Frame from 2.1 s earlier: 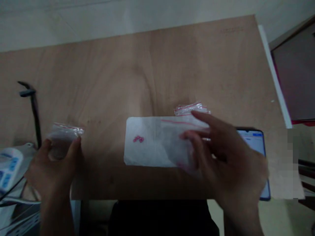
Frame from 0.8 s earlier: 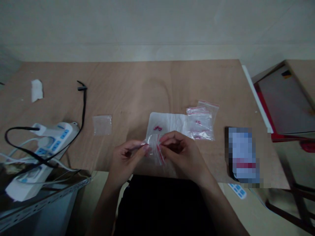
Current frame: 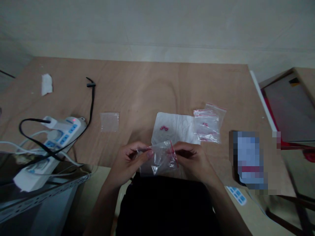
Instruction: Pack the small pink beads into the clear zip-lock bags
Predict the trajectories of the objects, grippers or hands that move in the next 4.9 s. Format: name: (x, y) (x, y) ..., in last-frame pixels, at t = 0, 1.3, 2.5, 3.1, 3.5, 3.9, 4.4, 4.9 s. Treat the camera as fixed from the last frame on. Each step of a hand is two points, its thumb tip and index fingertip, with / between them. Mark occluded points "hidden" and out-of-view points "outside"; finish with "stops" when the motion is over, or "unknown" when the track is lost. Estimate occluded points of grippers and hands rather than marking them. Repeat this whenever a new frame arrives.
clear zip-lock bag: (159, 158) (148, 154) (162, 157) (167, 158) (169, 156) (169, 155) (169, 159) (171, 161)
small pink beads: (166, 129) (165, 128) (161, 164) (167, 166) hidden hidden hidden hidden
left hand: (152, 152)/(152, 155) (158, 155)/(153, 147) (176, 166)/(162, 143) (154, 152)/(155, 155) (160, 154)/(160, 155) (164, 154)/(163, 154) (172, 159)/(171, 158) (172, 159)/(177, 161)
right hand: (167, 156)/(165, 155) (170, 128)/(164, 130) (168, 159)/(165, 160) (178, 156)/(177, 149) (180, 155)/(178, 154) (179, 152)/(179, 157) (171, 160)/(171, 163) (176, 159)/(170, 161)

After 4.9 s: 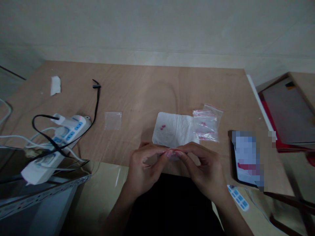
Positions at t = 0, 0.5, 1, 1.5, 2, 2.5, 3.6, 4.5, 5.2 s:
clear zip-lock bag: (171, 154) (206, 126) stops
clear zip-lock bag: (113, 121) (112, 119) (136, 132) (149, 147) (155, 153) (160, 154) (148, 154) (153, 153) (157, 155)
small pink beads: (163, 127) (163, 127) (163, 127) (163, 127) (163, 127) (163, 127) (160, 127) hidden (157, 163)
left hand: (171, 153)/(177, 155) (125, 118)/(104, 114) (144, 135)/(133, 120) (149, 153)/(148, 134) (162, 159)/(157, 131) (169, 160)/(165, 141) (155, 152)/(152, 147) (163, 152)/(159, 140) (148, 145)/(150, 151)
right hand: (176, 153)/(170, 154) (212, 112)/(232, 100) (184, 128)/(178, 130) (160, 143)/(160, 144) (162, 154)/(160, 154) (158, 155)/(156, 154) (162, 128)/(157, 131) (154, 156)/(145, 151) (169, 148)/(167, 142)

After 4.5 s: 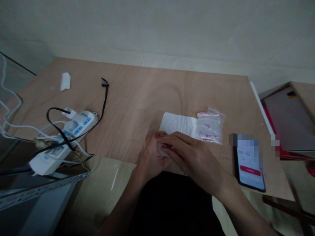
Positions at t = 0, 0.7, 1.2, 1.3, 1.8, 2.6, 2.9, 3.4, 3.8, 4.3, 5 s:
clear zip-lock bag: (163, 148) (168, 150) (173, 144) (172, 146) (175, 151) (208, 140) (208, 126) hidden hidden hidden (122, 123)
stack of clear zip-lock bags: (210, 127) (210, 127) (210, 127) (210, 127) (210, 127) (210, 127) (211, 125) (225, 118) (175, 120) (151, 120) (127, 120)
small pink beads: hidden (167, 157) hidden hidden hidden (210, 155) hidden hidden hidden hidden hidden
left hand: (170, 150)/(167, 138) (159, 141)/(160, 146) (166, 145)/(165, 147) (167, 145)/(166, 149) (173, 150)/(173, 151) (171, 141)/(174, 143) (168, 142)/(171, 145) (165, 144)/(168, 147) (157, 146)/(144, 125) unknown
right hand: (165, 151)/(155, 146) (177, 145)/(176, 139) (178, 144)/(177, 142) (176, 145)/(175, 146) (172, 152)/(172, 153) (215, 125)/(210, 129) (207, 124)/(222, 112) (227, 114)/(231, 116) (180, 115)/(187, 109) (148, 120)/(158, 104) (161, 139)/(159, 131)

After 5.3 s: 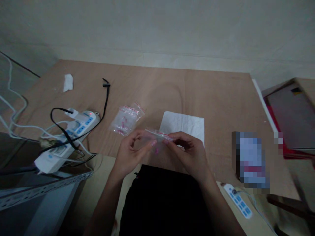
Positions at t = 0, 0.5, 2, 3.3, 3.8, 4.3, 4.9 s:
clear zip-lock bag: (157, 142) (175, 139) (179, 143) (186, 149) (193, 138) (200, 128) (215, 118)
left hand: (154, 142)/(151, 138) (171, 134)/(172, 139) (182, 141)/(182, 150) (176, 143)/(171, 156) (182, 129)/(186, 133) (178, 121)/(177, 130) (187, 120)/(185, 123)
right hand: (165, 141)/(163, 140) (183, 148)/(178, 149) (186, 144)/(176, 143) (180, 162)/(182, 140) (184, 139)/(185, 147) (197, 133)/(189, 116) (209, 119)/(224, 107)

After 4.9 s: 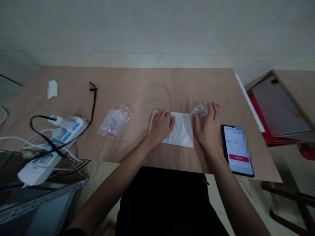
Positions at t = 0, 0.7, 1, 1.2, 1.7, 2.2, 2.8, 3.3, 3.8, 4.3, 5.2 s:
clear zip-lock bag: hidden hidden hidden hidden hidden hidden (117, 122) (126, 140) (133, 134) (138, 141) (166, 146)
left hand: (174, 117)/(173, 121) (165, 138)/(158, 116) (158, 138)/(150, 119) (150, 137)/(147, 136) (152, 134)/(151, 134) (123, 125)/(109, 115) (124, 127)/(115, 117) (129, 136)/(131, 137) (140, 134)/(143, 137) (145, 138)/(144, 144) (148, 135)/(151, 148)
right hand: (194, 115)/(206, 102) (170, 137)/(171, 120) (170, 136)/(169, 124) (163, 135)/(161, 132) (157, 132)/(155, 132) (163, 134)/(160, 131) (162, 135)/(159, 132) (137, 134)/(135, 132) (143, 139)/(138, 133) (147, 142)/(142, 141) (161, 159)/(161, 136)

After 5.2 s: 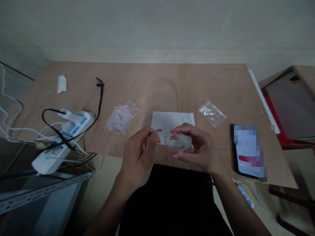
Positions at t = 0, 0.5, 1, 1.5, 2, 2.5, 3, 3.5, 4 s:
clear zip-lock bag: hidden hidden hidden hidden hidden hidden (139, 116) (162, 133) (164, 142)
clear zip-lock bag: (178, 142) (192, 132) (207, 122) (207, 110) (208, 111) (208, 111) (212, 115) stops
right hand: (170, 156)/(170, 133) (162, 140)/(168, 154) (193, 129)/(193, 111) (199, 115)/(209, 105) (208, 114)/(222, 103) (211, 114)/(218, 102) (196, 121)/(195, 111) (166, 137)/(158, 130) (163, 147)/(154, 139)

